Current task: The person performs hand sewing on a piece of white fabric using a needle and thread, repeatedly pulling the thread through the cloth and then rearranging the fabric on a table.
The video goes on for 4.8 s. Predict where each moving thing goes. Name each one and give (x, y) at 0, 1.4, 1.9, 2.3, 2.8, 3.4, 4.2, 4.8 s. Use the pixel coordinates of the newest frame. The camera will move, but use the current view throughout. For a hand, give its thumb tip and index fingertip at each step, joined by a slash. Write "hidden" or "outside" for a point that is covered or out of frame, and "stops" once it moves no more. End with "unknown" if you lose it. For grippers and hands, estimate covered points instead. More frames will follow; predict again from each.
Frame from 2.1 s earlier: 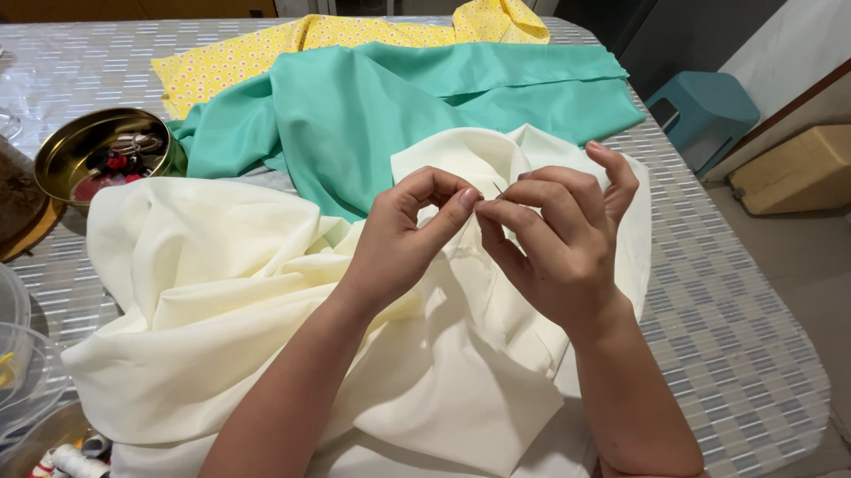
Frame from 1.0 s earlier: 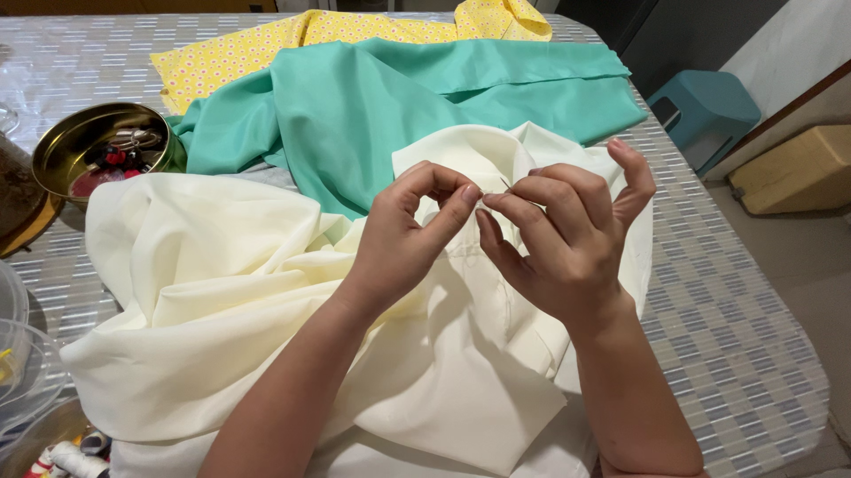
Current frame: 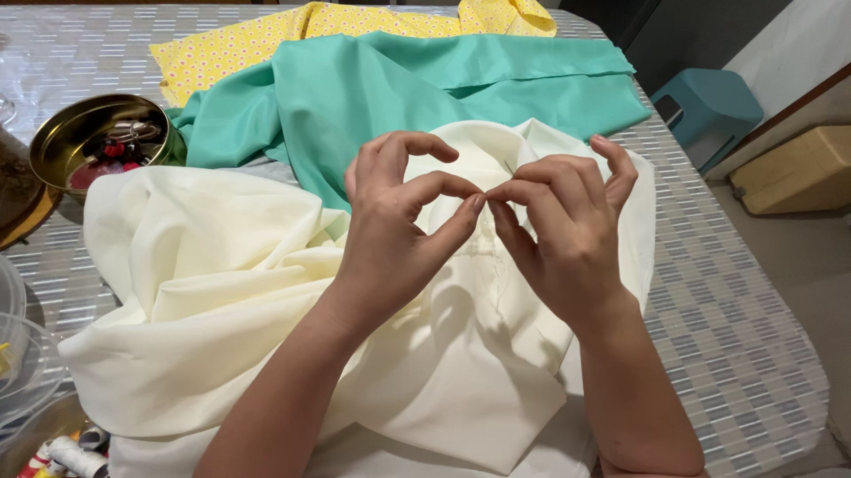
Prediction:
sewing needle: (509, 174) (516, 169) (524, 178) (531, 185) (538, 180) (539, 198) (534, 202) (547, 183)
left hand: (478, 209)/(473, 200) (470, 218)/(460, 212) (468, 199)/(463, 200) (461, 185)/(466, 185) (485, 219)/(480, 220) (472, 188)/(475, 180) (482, 197)/(479, 198) (480, 196)/(476, 202)
right hand: (490, 198)/(500, 192) (500, 204)/(509, 201) (533, 196)/(530, 176) (503, 196)/(506, 190) (510, 192)/(515, 186) (512, 212)/(513, 201) (496, 213)/(511, 207) (525, 202)/(527, 191)

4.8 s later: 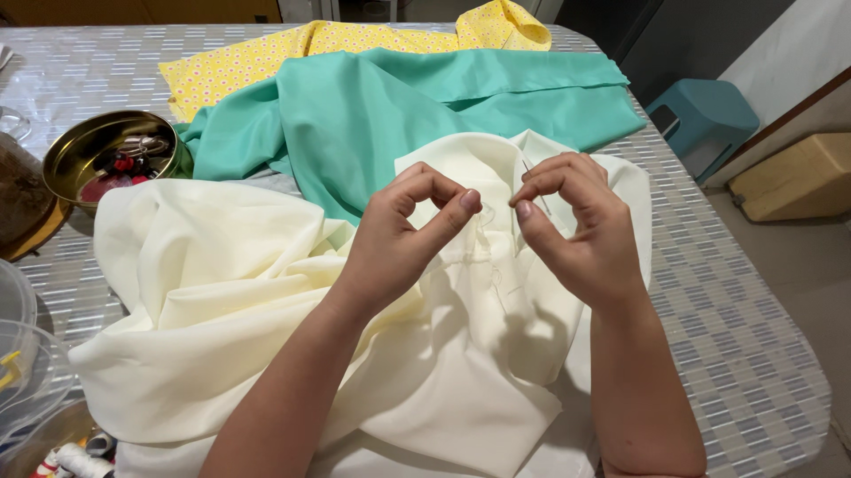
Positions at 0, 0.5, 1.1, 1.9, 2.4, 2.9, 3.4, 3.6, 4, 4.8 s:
sewing needle: (539, 193) (522, 210) (541, 193) (545, 190) (548, 188) (536, 167) (524, 197) (521, 185) (525, 193) (532, 212)
white thread: (493, 215) (486, 219) (493, 213) (474, 212) (489, 203) (498, 215) (494, 236) (492, 240) (482, 236) (490, 220)
left hand: (474, 205)/(471, 211) (477, 212)/(477, 215) (474, 207)/(470, 217) (452, 187)/(459, 195) (458, 194)/(467, 198) (479, 225)/(484, 205) (481, 234)/(474, 227) (477, 244)/(473, 241) (475, 218)/(477, 219) (480, 224)/(482, 212)
right hand: (518, 211)/(519, 200) (496, 226)/(502, 216) (516, 204)/(521, 198) (504, 206)/(502, 193) (517, 186)/(526, 184) (509, 199)/(517, 195) (496, 217)/(502, 207) (500, 211)/(505, 204) (522, 213)/(520, 203) (496, 222)/(506, 213)

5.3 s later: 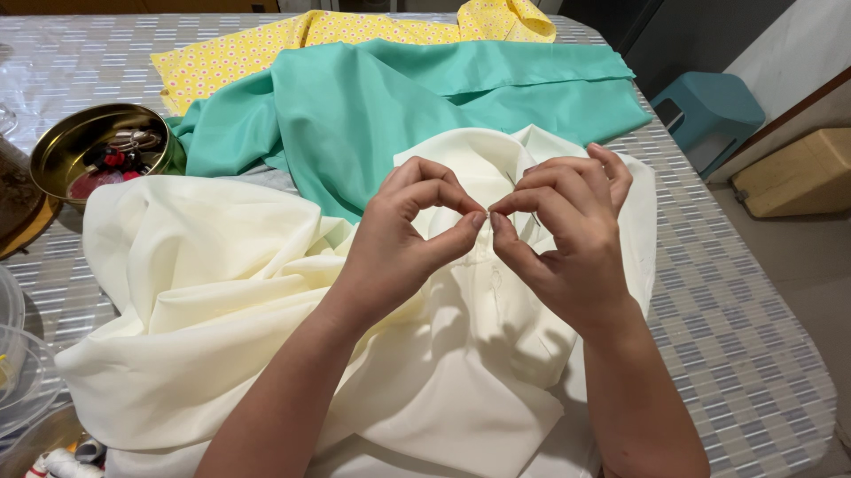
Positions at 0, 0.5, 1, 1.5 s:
sewing needle: (533, 208) (512, 190) (509, 190) (548, 205)
right hand: (491, 221)/(503, 212) (488, 223)/(495, 215) (485, 215)/(497, 214) (517, 216)/(528, 209)

